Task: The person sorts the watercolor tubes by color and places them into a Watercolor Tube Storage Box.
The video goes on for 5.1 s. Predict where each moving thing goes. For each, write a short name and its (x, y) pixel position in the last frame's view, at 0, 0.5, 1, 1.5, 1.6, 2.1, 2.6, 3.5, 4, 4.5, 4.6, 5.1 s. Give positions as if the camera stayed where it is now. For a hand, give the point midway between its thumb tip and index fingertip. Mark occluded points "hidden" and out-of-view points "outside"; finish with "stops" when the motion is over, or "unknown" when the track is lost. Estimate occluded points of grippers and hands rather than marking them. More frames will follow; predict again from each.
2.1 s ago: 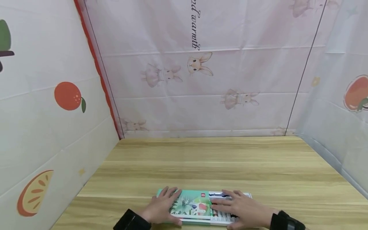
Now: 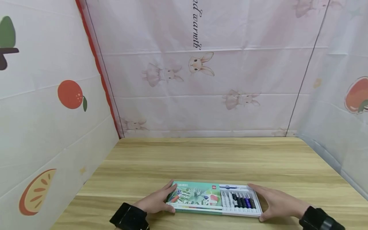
white tray of watercolor tubes: (240, 200) (240, 200) (242, 201) (241, 201) (241, 200) (240, 201) hidden hidden (230, 200) (228, 200) (227, 200) hidden

